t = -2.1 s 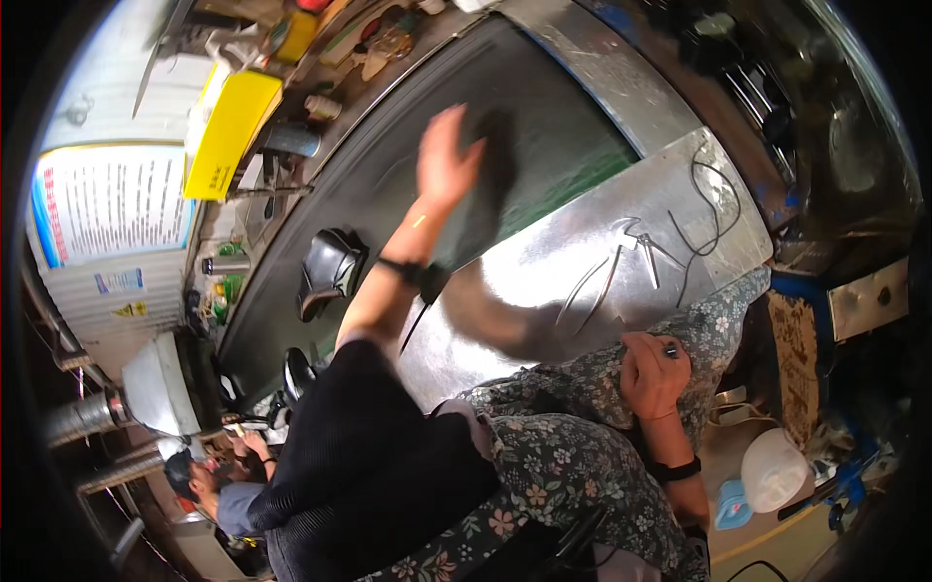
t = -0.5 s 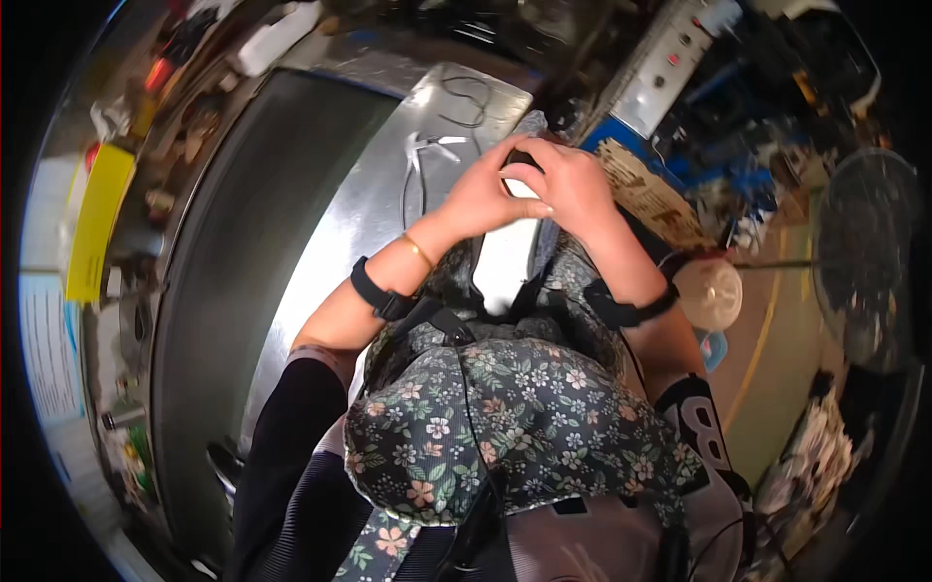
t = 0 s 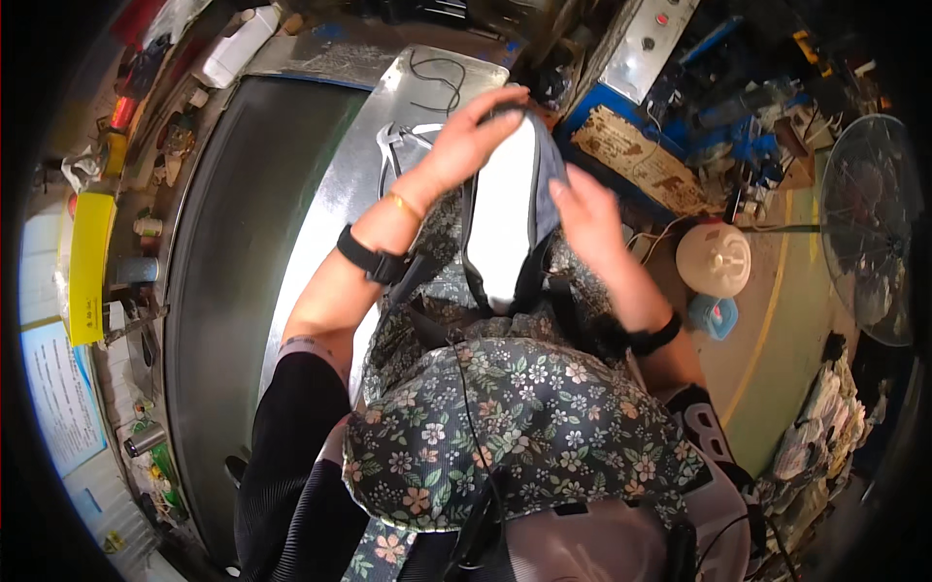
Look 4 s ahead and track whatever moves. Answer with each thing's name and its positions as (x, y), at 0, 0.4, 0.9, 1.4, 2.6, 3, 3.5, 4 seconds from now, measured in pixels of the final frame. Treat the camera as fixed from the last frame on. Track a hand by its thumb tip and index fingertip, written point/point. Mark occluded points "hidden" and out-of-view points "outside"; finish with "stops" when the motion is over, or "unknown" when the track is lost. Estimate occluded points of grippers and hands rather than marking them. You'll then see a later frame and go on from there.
black shoe with white bottom: (508, 208) (504, 218) (514, 213) (479, 212) (494, 213) (492, 215) (572, 298) (478, 34)
left hand: (512, 125)/(519, 94) (511, 172)/(499, 137) (514, 162)/(500, 130) (449, 150)/(432, 166) (523, 136)/(534, 133) (515, 154)/(521, 133) (559, 224)/(571, 185) (353, 220)/(323, 203)
right hand: (552, 186)/(545, 166) (530, 194)/(502, 196) (516, 185)/(533, 165) (476, 194)/(515, 165) (531, 138)/(512, 129) (524, 155)/(514, 130) (658, 281)/(628, 264) (532, 21)/(522, 28)

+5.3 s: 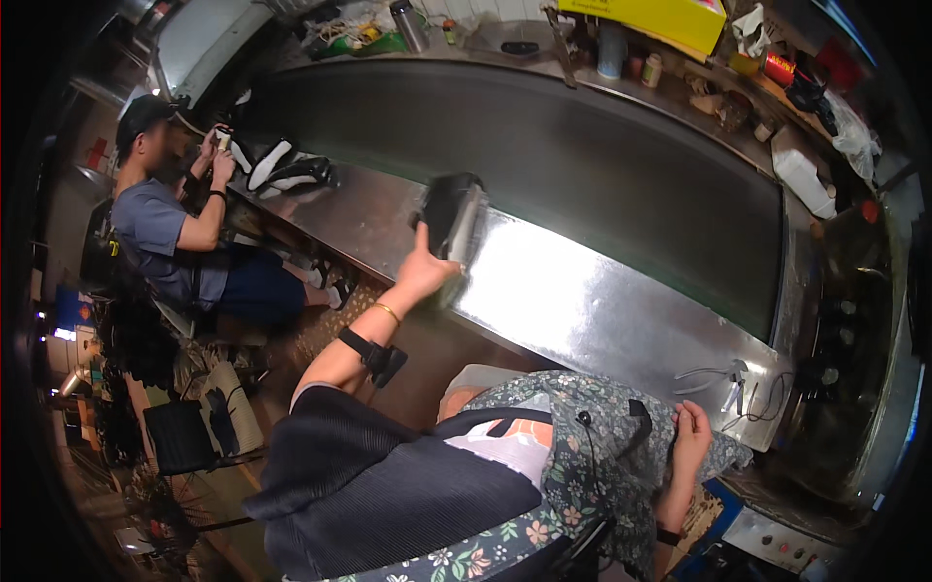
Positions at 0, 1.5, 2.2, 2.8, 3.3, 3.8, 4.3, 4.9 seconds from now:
black shoe with white bottom: (453, 233) (679, 503) (686, 505) (686, 513) (701, 501) (704, 491) (685, 465) (681, 478)
left hand: (462, 266)/(425, 229) (701, 481)/(726, 464) (699, 486)/(719, 472) (700, 488)/(721, 474) (740, 448)/(730, 446) (694, 441)/(685, 425) (753, 436)/(742, 452) (728, 481)/(736, 477)
right hand: (684, 411)/(684, 403) (682, 497)/(671, 468) (664, 515)/(665, 492) (683, 490)/(697, 493) (690, 487)/(700, 483) (693, 476)/(702, 475) (671, 470)/(696, 478) (738, 484)/(738, 465)

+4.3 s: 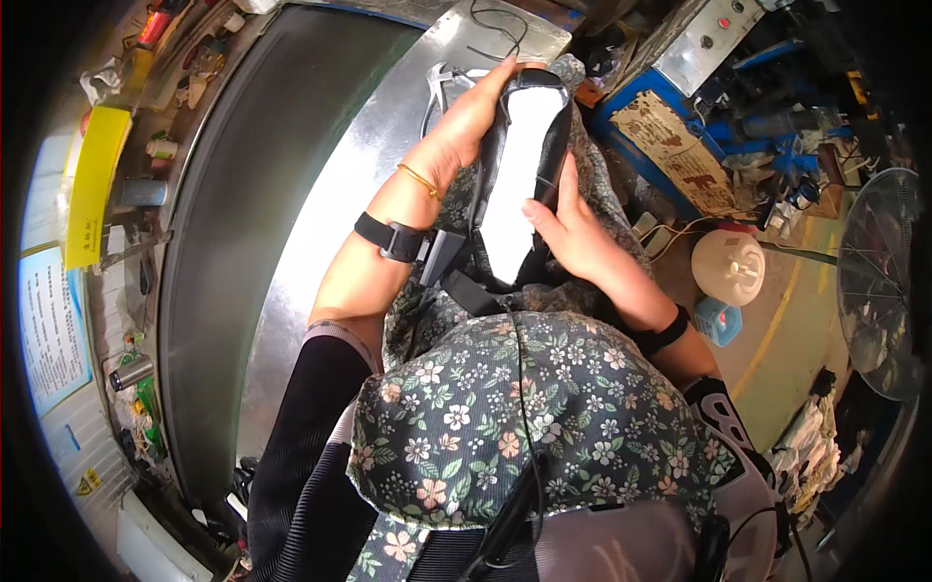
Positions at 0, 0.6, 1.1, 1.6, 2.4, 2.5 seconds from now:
black shoe with white bottom: (520, 178) (537, 190) (611, 239) (585, 108) hidden hidden
left hand: (509, 65)/(540, 78) (569, 105)/(573, 89) (646, 261)/(674, 170) (300, 457)/(297, 460) (240, 401)/(236, 409) (236, 394)/(230, 402)
right hand: (536, 189)/(568, 145) (579, 88)/(553, 86) (666, 160)/(664, 120) (682, 120)/(658, 107) (641, 129)/(635, 128) (619, 110)/(614, 110)

